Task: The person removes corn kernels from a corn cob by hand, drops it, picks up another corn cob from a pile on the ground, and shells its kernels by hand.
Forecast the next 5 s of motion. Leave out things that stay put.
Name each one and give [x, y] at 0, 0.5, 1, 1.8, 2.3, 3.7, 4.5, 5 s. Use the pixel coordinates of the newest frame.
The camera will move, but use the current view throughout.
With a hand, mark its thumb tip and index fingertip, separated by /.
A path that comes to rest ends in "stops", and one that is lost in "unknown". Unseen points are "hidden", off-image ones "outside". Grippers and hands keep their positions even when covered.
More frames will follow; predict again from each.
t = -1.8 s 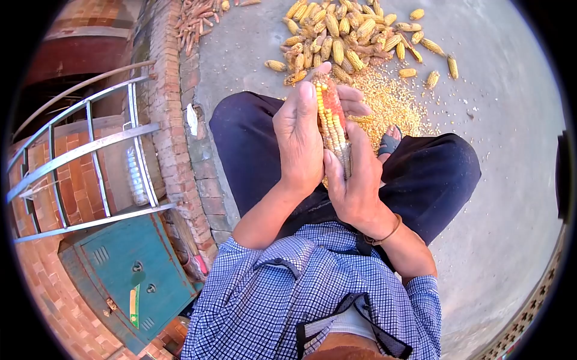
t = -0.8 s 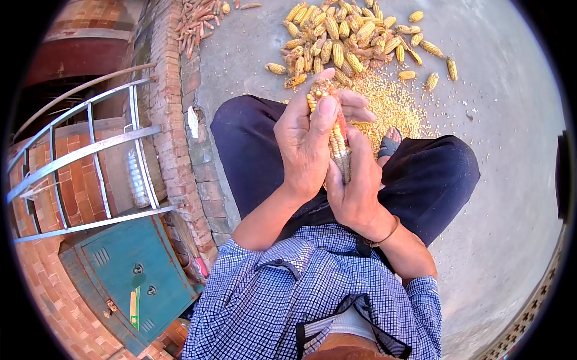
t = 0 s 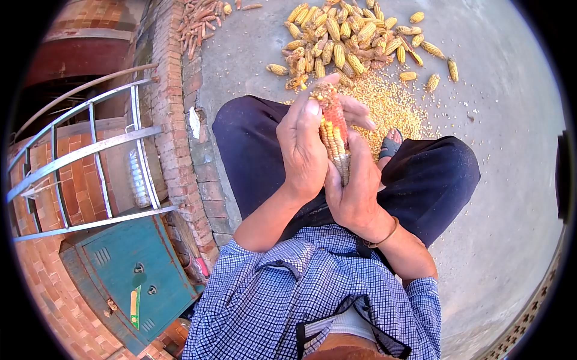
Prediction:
partly shelled red corn cob: [334, 131] [344, 130] [342, 127] [336, 130] [345, 133] [344, 133] [352, 125] [341, 131]
left hand: [310, 96]/[334, 77] [321, 101]/[339, 71] [319, 98]/[338, 72] [312, 91]/[340, 83] [317, 103]/[330, 85] [299, 95]/[333, 89] [300, 107]/[322, 93] [326, 125]/[334, 98]
right hand: [322, 159]/[347, 130] [331, 161]/[352, 129] [332, 160]/[352, 125] [326, 160]/[345, 126] [350, 140]/[335, 125] [343, 139]/[343, 119] [373, 123]/[335, 120] [368, 128]/[330, 128]

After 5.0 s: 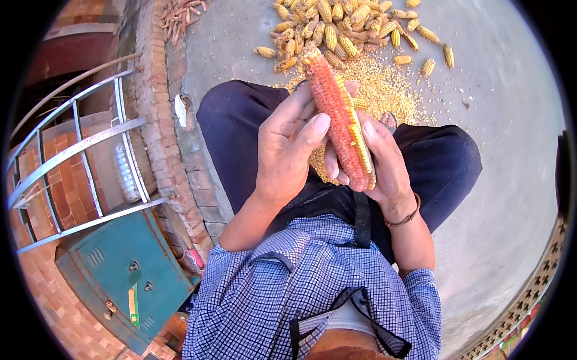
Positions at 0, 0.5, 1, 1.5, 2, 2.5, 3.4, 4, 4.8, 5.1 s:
partly shelled red corn cob: [340, 120] [340, 120] [335, 121] [335, 116] [337, 115] [364, 107] [373, 103] [371, 108] [347, 109] [344, 111]
left hand: [324, 114]/[332, 82] [325, 115]/[332, 80] [339, 130]/[334, 84] [324, 112]/[340, 86] [325, 110]/[349, 91] [285, 87]/[332, 75] [310, 131]/[312, 62] [309, 123]/[309, 73] [314, 102]/[330, 70] [317, 99]/[325, 65]
right hand: [371, 118]/[327, 116] [374, 123]/[327, 123] [368, 126]/[329, 115] [351, 124]/[336, 104] [347, 124]/[340, 105] [384, 104]/[358, 99] [395, 102]/[364, 97] [397, 105]/[352, 98] [342, 137]/[362, 107] [336, 143]/[361, 108]

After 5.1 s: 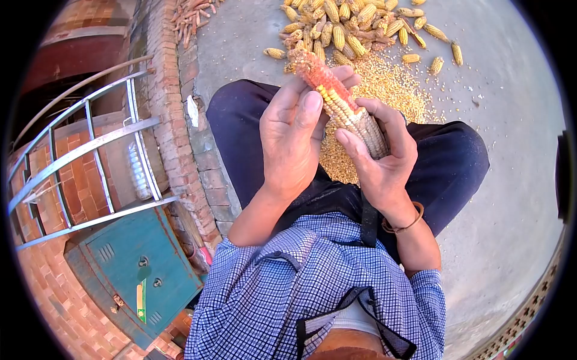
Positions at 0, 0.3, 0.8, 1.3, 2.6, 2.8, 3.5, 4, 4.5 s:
partly shelled red corn cob: [342, 104] [337, 107] [330, 110] [330, 110] [331, 112] [327, 110] [333, 109] [334, 108] [333, 103]
left hand: [313, 93]/[323, 61] [299, 87]/[321, 59] [293, 86]/[321, 65] [302, 91]/[320, 63] [289, 77]/[320, 61] [304, 83]/[322, 62] [303, 83]/[320, 69] [297, 83]/[324, 70] [303, 85]/[324, 68]
right hand: [336, 136]/[360, 102] [338, 138]/[356, 104] [331, 141]/[346, 108] [332, 139]/[346, 106] [341, 122]/[338, 107] [337, 125]/[337, 106] stops

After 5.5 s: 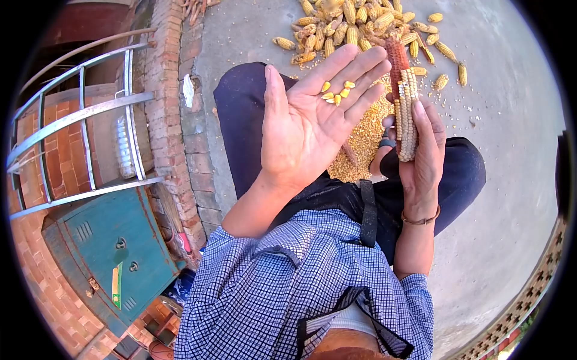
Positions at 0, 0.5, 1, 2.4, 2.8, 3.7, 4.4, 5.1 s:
partly shelled red corn cob: [403, 97] [392, 89] [387, 103] [365, 90] [353, 77] [343, 78] [364, 96] [363, 103]
left hand: [264, 62]/[352, 43] [379, 108]/[376, 75] [384, 117]/[383, 87] [331, 71]/[351, 53] [332, 69]/[345, 40] [351, 93]/[354, 46] [383, 125]/[369, 76] [364, 109]/[377, 76]
right hand: [418, 103]/[403, 90] [385, 120]/[404, 97] [382, 126]/[418, 101] [378, 137]/[399, 103] [374, 137]/[395, 100] [379, 131]/[407, 98] [403, 112]/[403, 100] [410, 113]/[407, 99]

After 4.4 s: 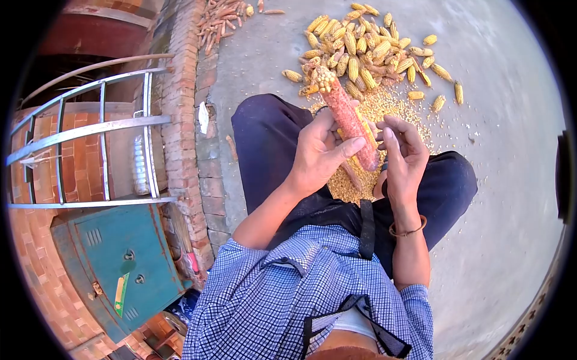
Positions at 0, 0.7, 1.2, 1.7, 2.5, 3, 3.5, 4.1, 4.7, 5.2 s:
partly shelled red corn cob: [348, 119] [344, 123] [342, 120] [331, 121] [283, 95] [256, 119] [192, 63] hidden hidden hidden
left hand: [363, 140]/[354, 102] [343, 127]/[357, 102] [332, 122]/[358, 96] [311, 105]/[353, 91] [264, 73]/[302, 53] [244, 108]/[253, 107] [190, 66]/[192, 66] [241, 37]/[232, 24] [298, 73]/[301, 70] [356, 62]/[355, 62]
right hand: [387, 131]/[386, 120] [391, 130]/[390, 119] [390, 132]/[387, 119] [388, 132]/[385, 119] [381, 128]/[378, 117] [374, 128]/[372, 119] [362, 132]/[360, 125] [325, 162]/[324, 154] [474, 169]/[473, 158] [474, 171]/[473, 160]

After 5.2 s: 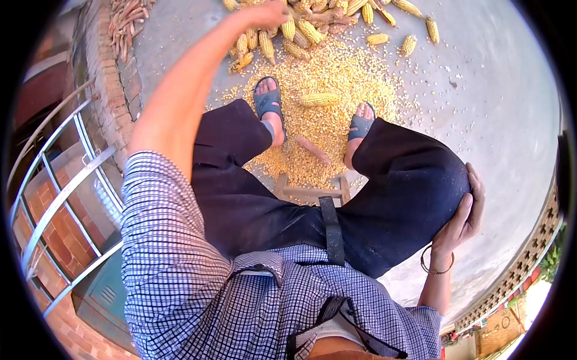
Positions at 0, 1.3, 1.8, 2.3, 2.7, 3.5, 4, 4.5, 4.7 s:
yellow corn cob with moldy tip: [297, 50] [301, 36] [303, 34] [306, 40] [312, 25] [315, 132] [250, 129] [245, 173] [251, 148]
left hand: [286, 21]/[285, 20] [298, 30]/[291, 34] [305, 28]/[293, 32] [305, 33]/[300, 35] [313, 35]/[317, 28] [263, 191]/[219, 115] [176, 167]/[135, 78] [172, 201]/[174, 81] [164, 170]/[191, 65]
right hand: [471, 194]/[471, 172] [472, 196]/[472, 171] [474, 196]/[471, 168] [475, 192]/[473, 167] [468, 199]/[472, 181] [456, 167]/[424, 24] [394, 192]/[355, 79] [328, 246]/[238, 175] [298, 220]/[249, 129]

